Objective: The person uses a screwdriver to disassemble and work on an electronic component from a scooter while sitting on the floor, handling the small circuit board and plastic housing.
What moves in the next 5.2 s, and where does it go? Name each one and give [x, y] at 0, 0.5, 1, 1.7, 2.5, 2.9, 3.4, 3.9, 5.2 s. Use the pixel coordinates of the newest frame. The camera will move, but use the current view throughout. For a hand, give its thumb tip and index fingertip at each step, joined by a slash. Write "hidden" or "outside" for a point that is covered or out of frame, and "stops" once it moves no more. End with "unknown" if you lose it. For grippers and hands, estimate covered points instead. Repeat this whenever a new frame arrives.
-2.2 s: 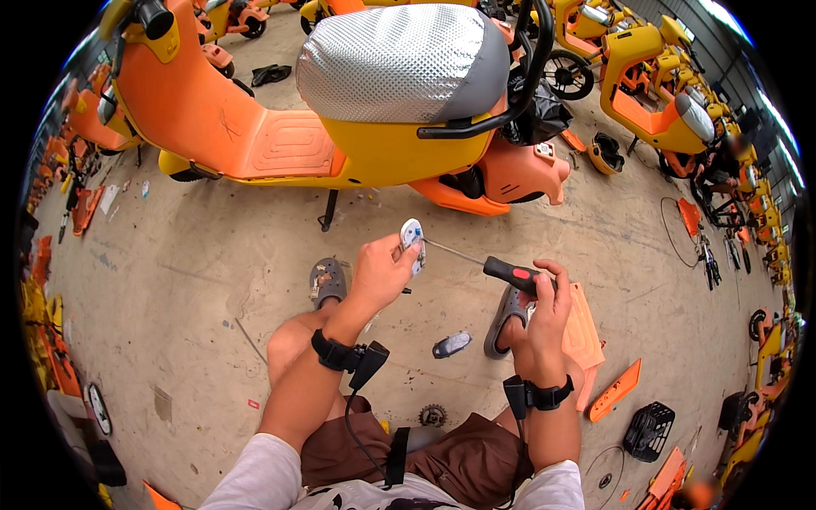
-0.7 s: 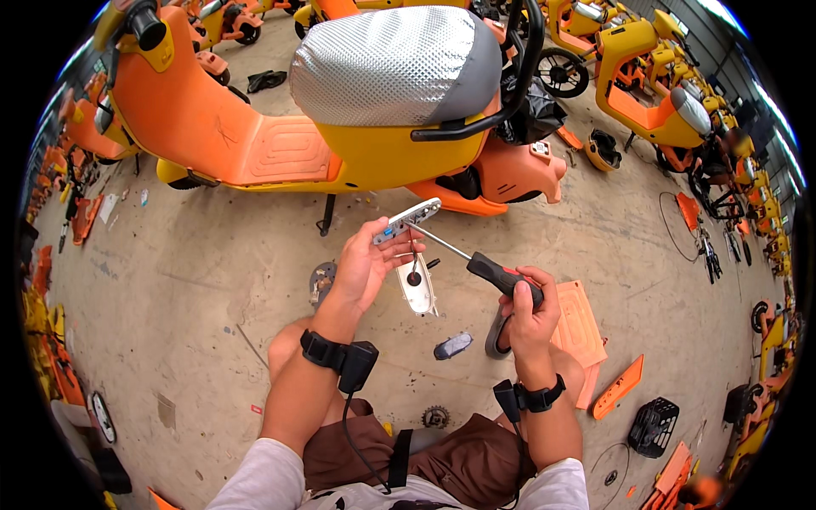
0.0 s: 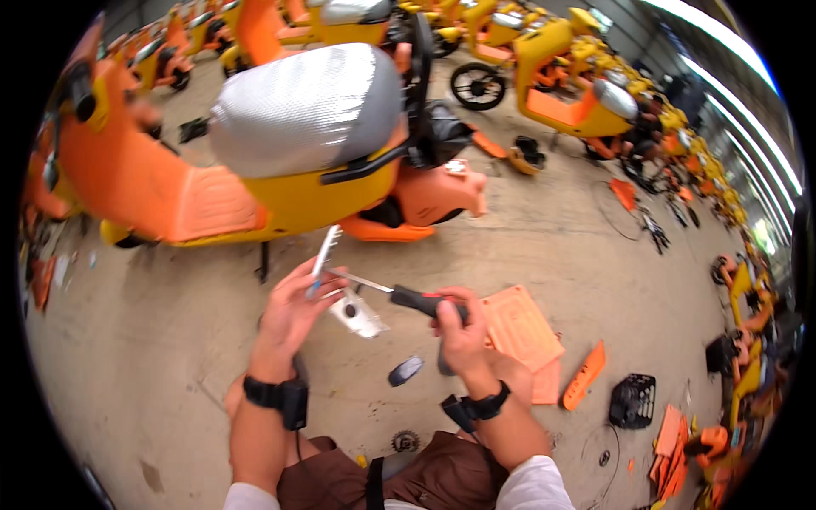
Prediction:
black and red screwdriver: [408, 298] [398, 305] [385, 308] [386, 309] [382, 312] [395, 314] [399, 314] [398, 315] [382, 312]
circuit board with wired white plastic housing: [324, 260] [318, 271] [312, 271] [305, 272] [307, 285] [308, 287] [304, 291] [306, 291] [291, 290]
left hand: [310, 276]/[330, 256] [301, 281]/[325, 267] [295, 261]/[323, 265] [293, 264]/[309, 261] [293, 253]/[311, 278] [291, 254]/[314, 281] [293, 258]/[313, 284] [299, 261]/[314, 285] [280, 258]/[298, 287]
right hand: [442, 303]/[439, 292] [428, 309]/[431, 298] [412, 318]/[419, 301] [417, 317]/[421, 301] [410, 319]/[416, 303] [427, 318]/[431, 305] [441, 310]/[435, 302] [443, 307]/[435, 301] [410, 312]/[414, 294]

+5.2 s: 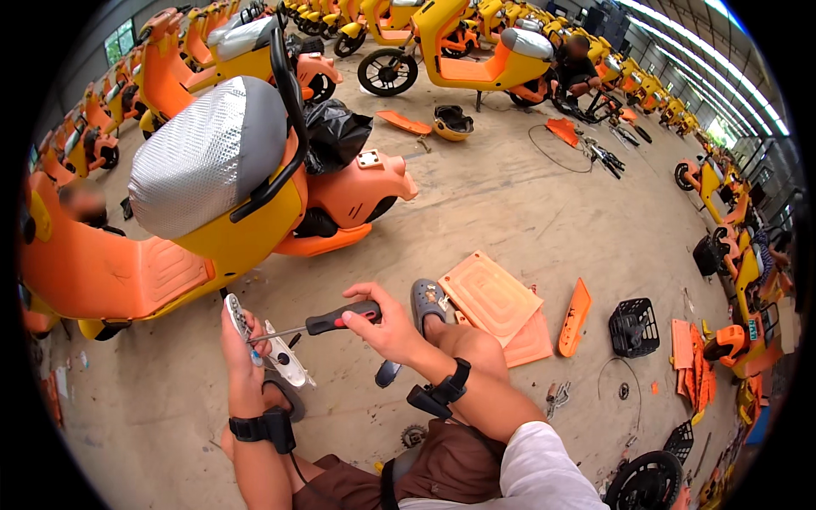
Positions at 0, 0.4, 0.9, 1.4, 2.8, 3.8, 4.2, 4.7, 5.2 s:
black and red screwdriver: [323, 324] [325, 323] [324, 326] [335, 320] [332, 316] [326, 316] [325, 315] [332, 311] [334, 309]
circuit board with wired white plastic housing: [242, 328] [244, 324] [244, 321] [251, 322] [250, 329] [249, 326] [249, 327] [252, 322] [261, 326]
left hand: [224, 301]/[247, 323] [224, 302]/[249, 323] [226, 300]/[249, 324] [226, 294]/[261, 311] [218, 298]/[263, 312] [228, 297]/[264, 314] [225, 300]/[263, 315] [231, 298]/[266, 316] [245, 296]/[272, 318]
right hand: [347, 316]/[348, 297] [347, 308]/[351, 304] [339, 320]/[344, 310] [354, 307]/[358, 304] [354, 314]/[361, 301] [352, 310]/[351, 305] [352, 306]/[353, 295] [364, 294]/[361, 288] [365, 295]/[363, 277]

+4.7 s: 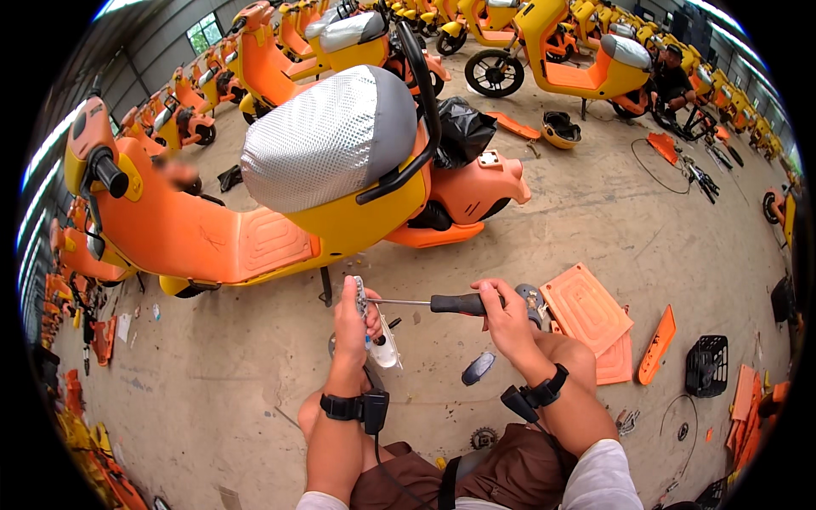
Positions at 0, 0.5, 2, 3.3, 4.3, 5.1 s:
left hand: [344, 278]/[376, 299] [359, 277]/[382, 302] [360, 274]/[390, 296] [351, 279]/[371, 302] [340, 280]/[367, 300] [353, 281]/[377, 304]

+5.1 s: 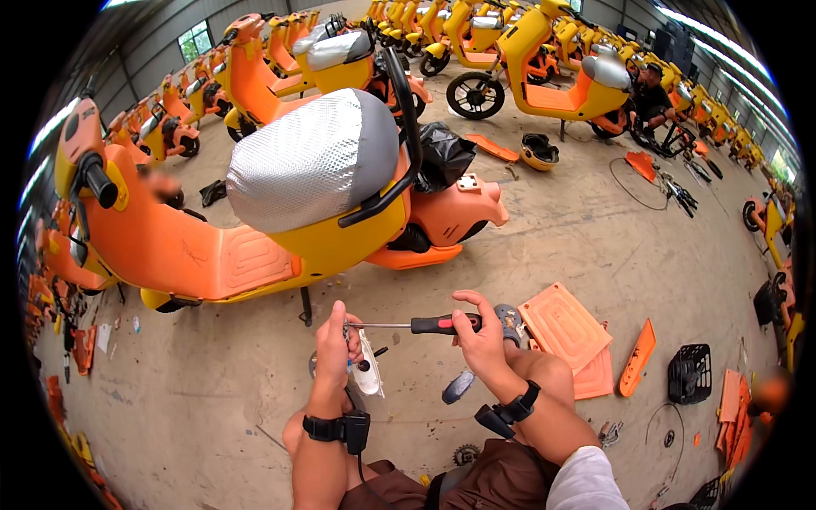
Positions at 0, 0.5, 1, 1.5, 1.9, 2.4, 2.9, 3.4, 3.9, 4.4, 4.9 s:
black and red screwdriver: [425, 325] [430, 322] [432, 319] [462, 313] [427, 315] [423, 318] [426, 317] [422, 317] [413, 320] [411, 324] [424, 326]
circuit board with wired white plastic housing: [345, 334] [352, 329] [355, 327] [381, 307] [346, 311] [341, 314] [346, 315] [340, 315] [330, 315] [327, 318] [340, 320]
left hand: [335, 302]/[358, 325] [342, 298]/[364, 322] [346, 295]/[364, 321] [377, 295]/[386, 315] [344, 297]/[359, 322] [352, 303]/[356, 324] [362, 306]/[361, 325] [354, 306]/[354, 324] [344, 306]/[344, 325] [341, 309]/[342, 327] [354, 311]/[354, 328]
right hand: [458, 311]/[455, 298] [460, 315]/[463, 294] [465, 308]/[464, 292] [495, 306]/[495, 284] [457, 311]/[456, 290] [455, 307]/[461, 285] [457, 305]/[469, 280] [453, 310]/[455, 295] [440, 316]/[444, 300] [438, 318]/[439, 307] [454, 312]/[455, 301]

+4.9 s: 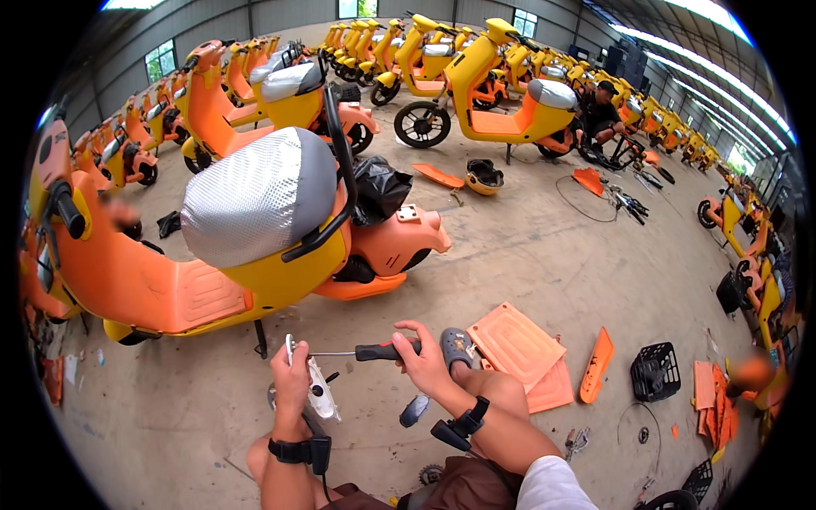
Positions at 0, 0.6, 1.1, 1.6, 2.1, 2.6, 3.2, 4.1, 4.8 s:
left hand: [302, 340]/[304, 357] [306, 339]/[309, 355] [270, 331]/[307, 348] [274, 334]/[308, 353] [290, 336]/[312, 356] [303, 335]/[308, 351] [294, 335]/[297, 349] [290, 342]/[294, 354] [300, 341]/[305, 351]
right hand: [395, 337]/[397, 327] [395, 333]/[397, 321] [394, 345]/[401, 316] [390, 343]/[397, 322] [388, 343]/[396, 337] [393, 335]/[394, 331] [389, 331]/[390, 335] [381, 337]/[382, 343] [392, 332]/[393, 339]

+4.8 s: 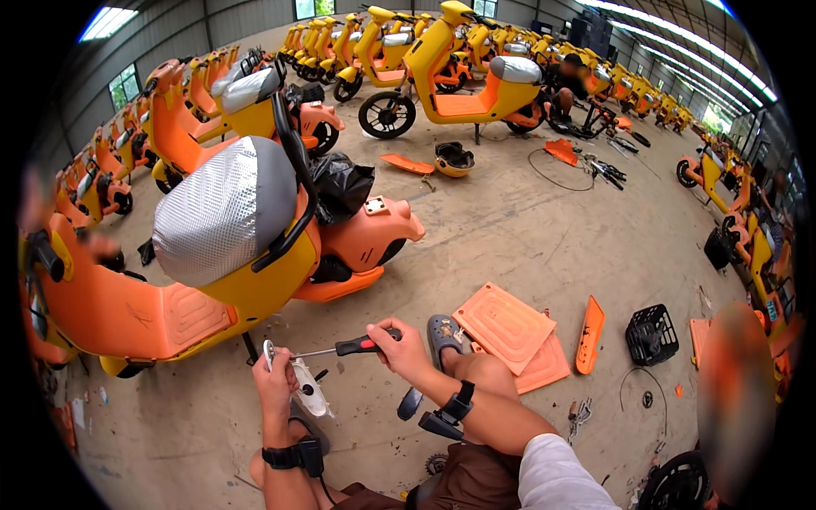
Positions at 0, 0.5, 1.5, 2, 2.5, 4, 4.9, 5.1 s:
left hand: [282, 348]/[289, 358] [283, 350]/[288, 359] [282, 353]/[284, 361] [285, 349]/[287, 358] [270, 341]/[292, 356] [268, 339]/[287, 357] [247, 344]/[272, 358] [259, 346]/[287, 360]
right hand: [369, 328]/[372, 335] [369, 327]/[372, 334] [370, 326]/[373, 344] [374, 323]/[377, 342] [374, 322]/[378, 338] [369, 329]/[369, 330] [358, 339]/[363, 310] [373, 322]/[367, 318]

